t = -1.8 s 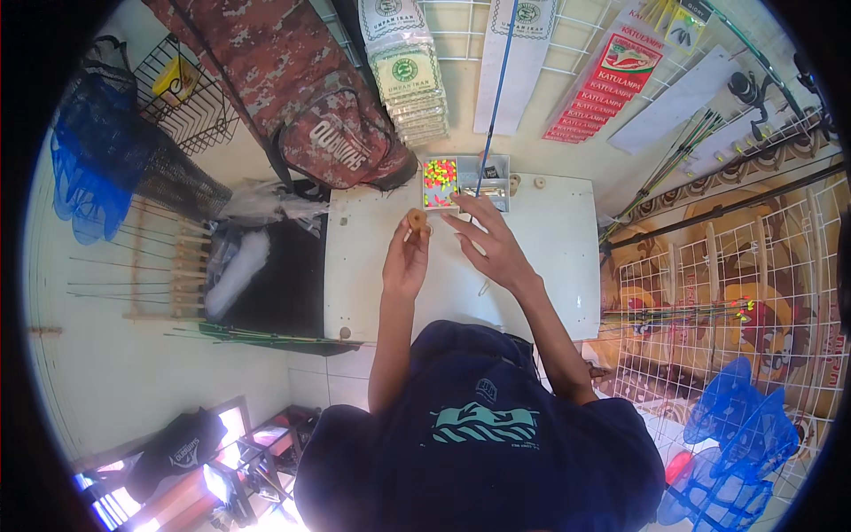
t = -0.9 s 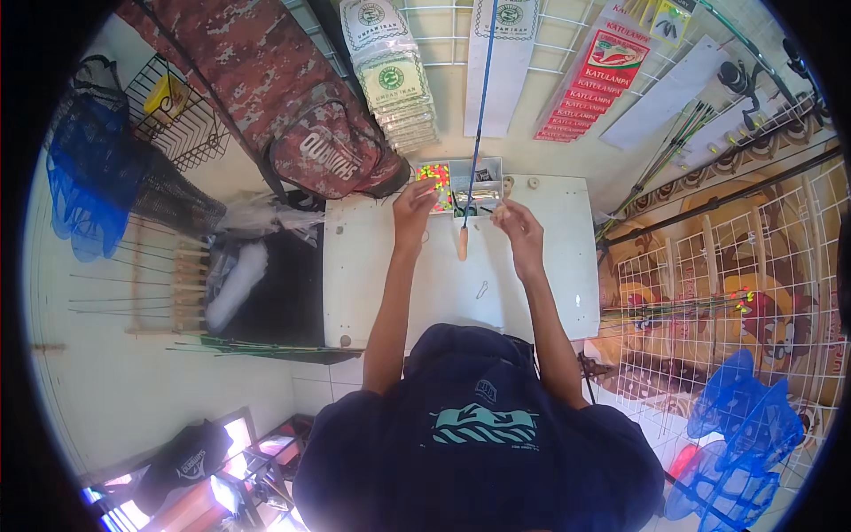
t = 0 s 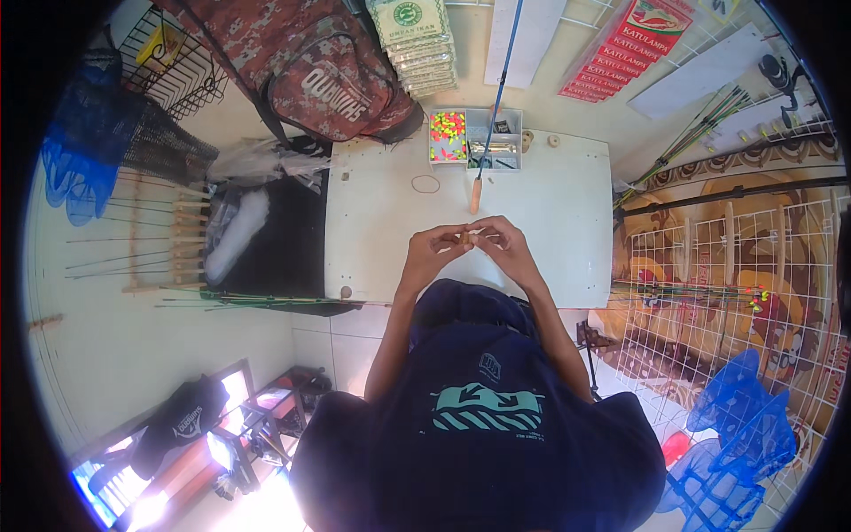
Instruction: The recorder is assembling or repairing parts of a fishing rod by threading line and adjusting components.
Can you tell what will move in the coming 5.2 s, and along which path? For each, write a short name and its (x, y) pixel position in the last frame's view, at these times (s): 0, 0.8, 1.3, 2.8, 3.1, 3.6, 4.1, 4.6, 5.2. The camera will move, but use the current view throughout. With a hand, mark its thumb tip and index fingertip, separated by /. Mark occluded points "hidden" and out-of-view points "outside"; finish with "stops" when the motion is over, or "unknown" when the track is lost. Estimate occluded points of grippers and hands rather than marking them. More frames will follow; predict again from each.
blue fishing rod with wooden handle: (500, 93) (500, 93) (500, 93) (534, 100) (523, 98) (507, 96) (499, 94) (525, 97) (474, 74)
small wooden line spool: (468, 238) (477, 250) (456, 229) (474, 209) (474, 207) (466, 204) (471, 200) (477, 209) (472, 201)
left hand: (469, 248)/(467, 230) (474, 261)/(477, 242) (449, 234)/(453, 224) (480, 219)/(475, 201) (480, 211)/(473, 198) (473, 205)/(462, 199) (477, 210)/(468, 190) (483, 219)/(474, 198) (480, 218)/(469, 206)
right hand: (475, 239)/(472, 230) (478, 231)/(476, 230) (467, 237)/(466, 233) (486, 187)/(486, 186) (483, 187)/(483, 185) (478, 187)/(479, 186) (478, 184)/(478, 182) (483, 196)/(482, 195) (478, 192)/(475, 192)

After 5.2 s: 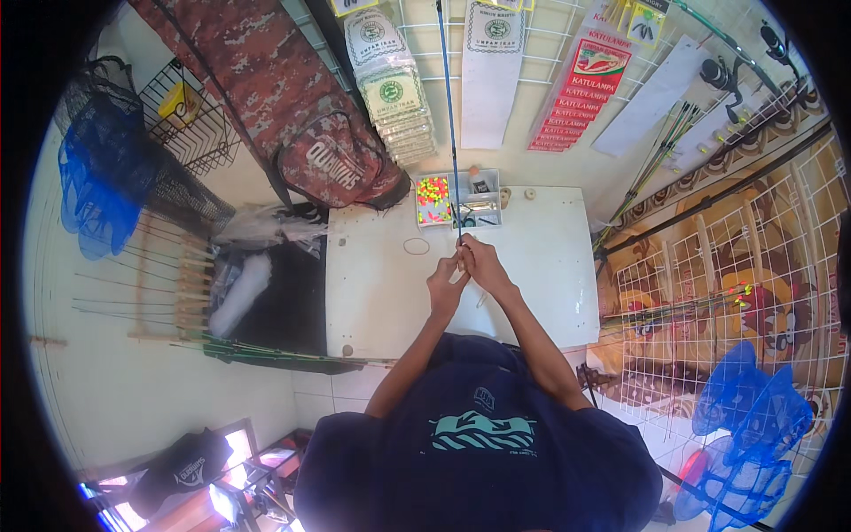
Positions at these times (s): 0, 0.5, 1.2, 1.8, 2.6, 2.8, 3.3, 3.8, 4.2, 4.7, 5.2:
blue fishing rod with wooden handle: (452, 140) (462, 148) (463, 160) (463, 159) (462, 161) (463, 161) (465, 161) (466, 161) (474, 159) (468, 160) (480, 158)
thin rubber band: (483, 299) (483, 299) (488, 295) (494, 276) (474, 263) (474, 265) (472, 267) hidden hidden hidden hidden
left hand: (469, 273)/(458, 262) (476, 267)/(462, 258) (477, 270)/(462, 261) (476, 270)/(462, 261) (475, 272)/(463, 261) (476, 272)/(464, 260) (475, 272)/(465, 261) (471, 274)/(465, 259) (467, 272)/(466, 255) (467, 265)/(464, 256) (467, 267)/(460, 243)
right hand: (465, 248)/(462, 249) (474, 249)/(472, 243) (490, 296)/(491, 293) (500, 271)/(499, 264) (476, 275)/(471, 246) (479, 279)/(471, 253) (474, 278)/(469, 256) (470, 278)/(469, 257) (470, 274)/(472, 255) stops

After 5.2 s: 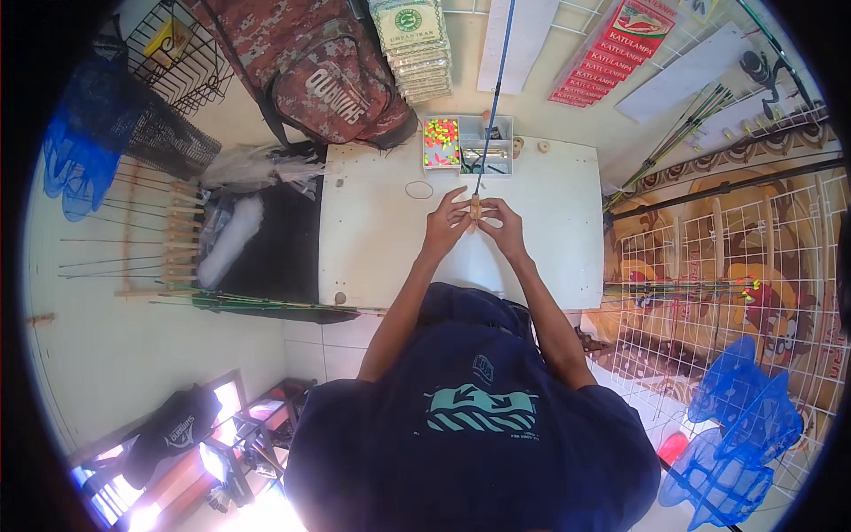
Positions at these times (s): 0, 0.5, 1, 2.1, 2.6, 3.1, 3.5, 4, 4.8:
left hand: (471, 216)/(465, 191) (470, 218)/(471, 203) stops

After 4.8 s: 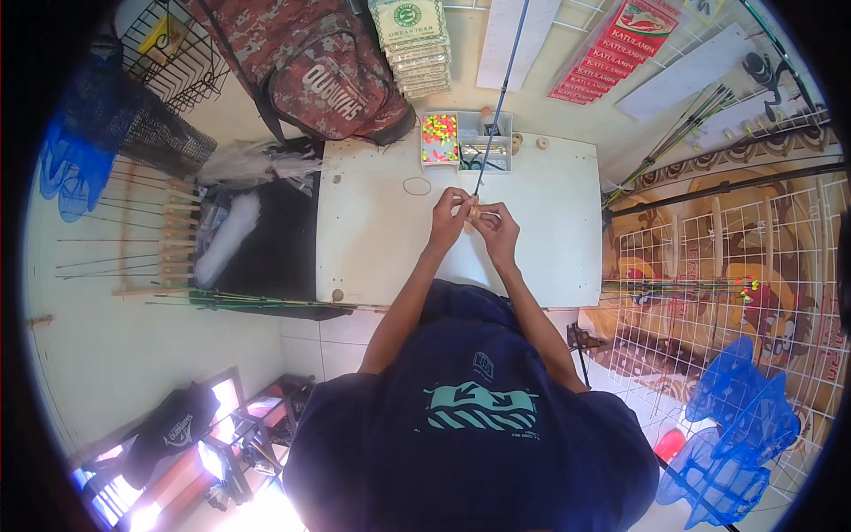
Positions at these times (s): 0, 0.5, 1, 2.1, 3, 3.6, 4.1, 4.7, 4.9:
blue fishing rod with wooden handle: (500, 102) (510, 104) (508, 109) (521, 108) (523, 108) (521, 107) (523, 109) (522, 96) (531, 107)
small wooden line spool: (475, 213) (480, 211) (477, 219) (481, 215) (481, 219) (481, 217) (480, 219) (476, 234) (483, 248)
left hand: (470, 201)/(466, 199) (472, 208)/(469, 206) (471, 208)/(470, 206) (468, 216)/(469, 218) (475, 236)/(476, 222) (471, 246)/(474, 223) (481, 223)/(482, 208) (484, 223)/(480, 195) (531, 179)/(528, 136)
right hand: (472, 219)/(480, 211) (474, 223)/(480, 200) (475, 227)/(482, 214) (474, 224)/(481, 205) (476, 226)/(483, 205) (476, 225)/(483, 205) (479, 233)/(490, 203) (497, 206)/(492, 201) (506, 219)/(501, 216)

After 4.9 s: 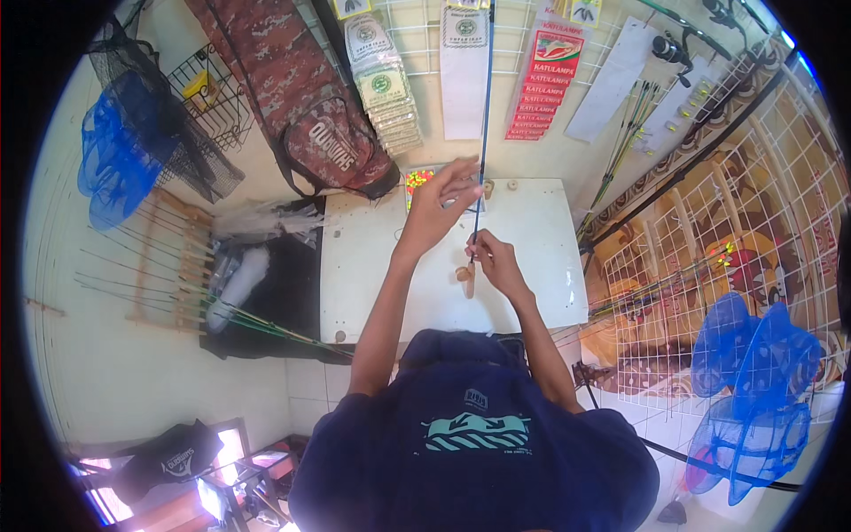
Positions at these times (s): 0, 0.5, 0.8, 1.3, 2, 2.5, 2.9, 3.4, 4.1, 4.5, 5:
blue fishing rod with wooden handle: (484, 146) (546, 171) (567, 220) (582, 287) (599, 291) (613, 282) (624, 300) (623, 298) (628, 307) (630, 307) (640, 296)
small wooden line spool: (463, 274) (514, 326) (534, 388) (509, 448) (560, 460) (561, 430) (562, 400) (562, 364) hidden hidden hidden
left hand: (481, 192)/(475, 162) (581, 132)/(577, 124) (581, 240)/(580, 227) (555, 356)/(559, 345) (732, 299)/(727, 251) (711, 275)/(706, 260) (689, 286)/(687, 281) (687, 284)/(691, 263) (670, 307)/(679, 293) (670, 303)/(676, 292) (671, 293)/(682, 274)
right hand: (479, 246)/(474, 243) (513, 291)/(507, 278) (586, 280)/(588, 254) (608, 318)/(603, 306) (560, 361)/(557, 353) (573, 356)/(572, 348) (588, 339)/(586, 337) (599, 322)/(596, 320) (618, 321)/(614, 320) (616, 312)/(613, 312) (624, 301)/(622, 300)

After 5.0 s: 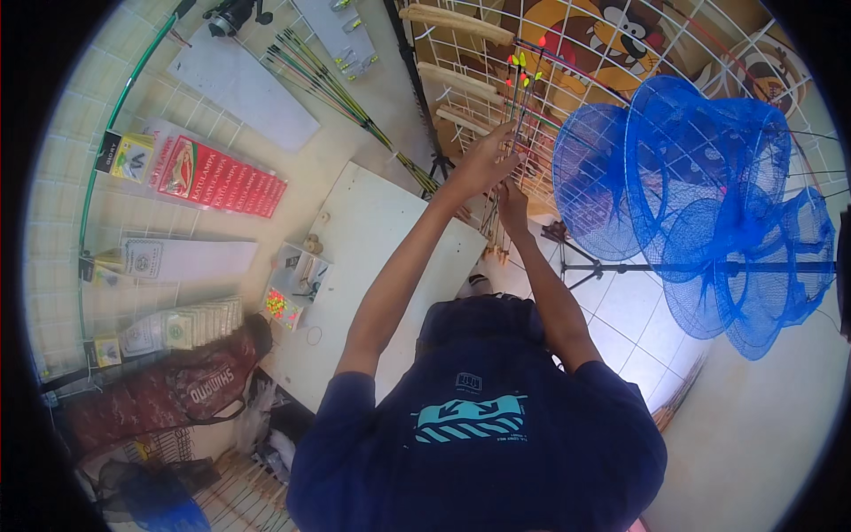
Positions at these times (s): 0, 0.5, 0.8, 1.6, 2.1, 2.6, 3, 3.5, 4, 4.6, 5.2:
blue fishing rod with wooden handle: (511, 162) (497, 156) (489, 148) (508, 151) stops
left hand: (520, 158)/(514, 123) (507, 153)/(498, 121) (499, 137)/(481, 100) (520, 122)/(514, 106) (464, 180)/(459, 169) (429, 262)/(426, 255) (387, 315)/(385, 307) (338, 416)/(331, 414) (326, 490)/(321, 495) (315, 472)/(311, 471) (324, 476)/(320, 475)
right hand: (501, 185)/(499, 185) (494, 174)/(493, 167) (492, 175)/(491, 166) (505, 191)/(500, 180) (486, 207)/(481, 197) (443, 250)/(435, 245) (408, 288)/(400, 286) (378, 367)/(365, 368) (342, 449)/(333, 449) (326, 465)/(320, 460) (333, 459)/(324, 455)

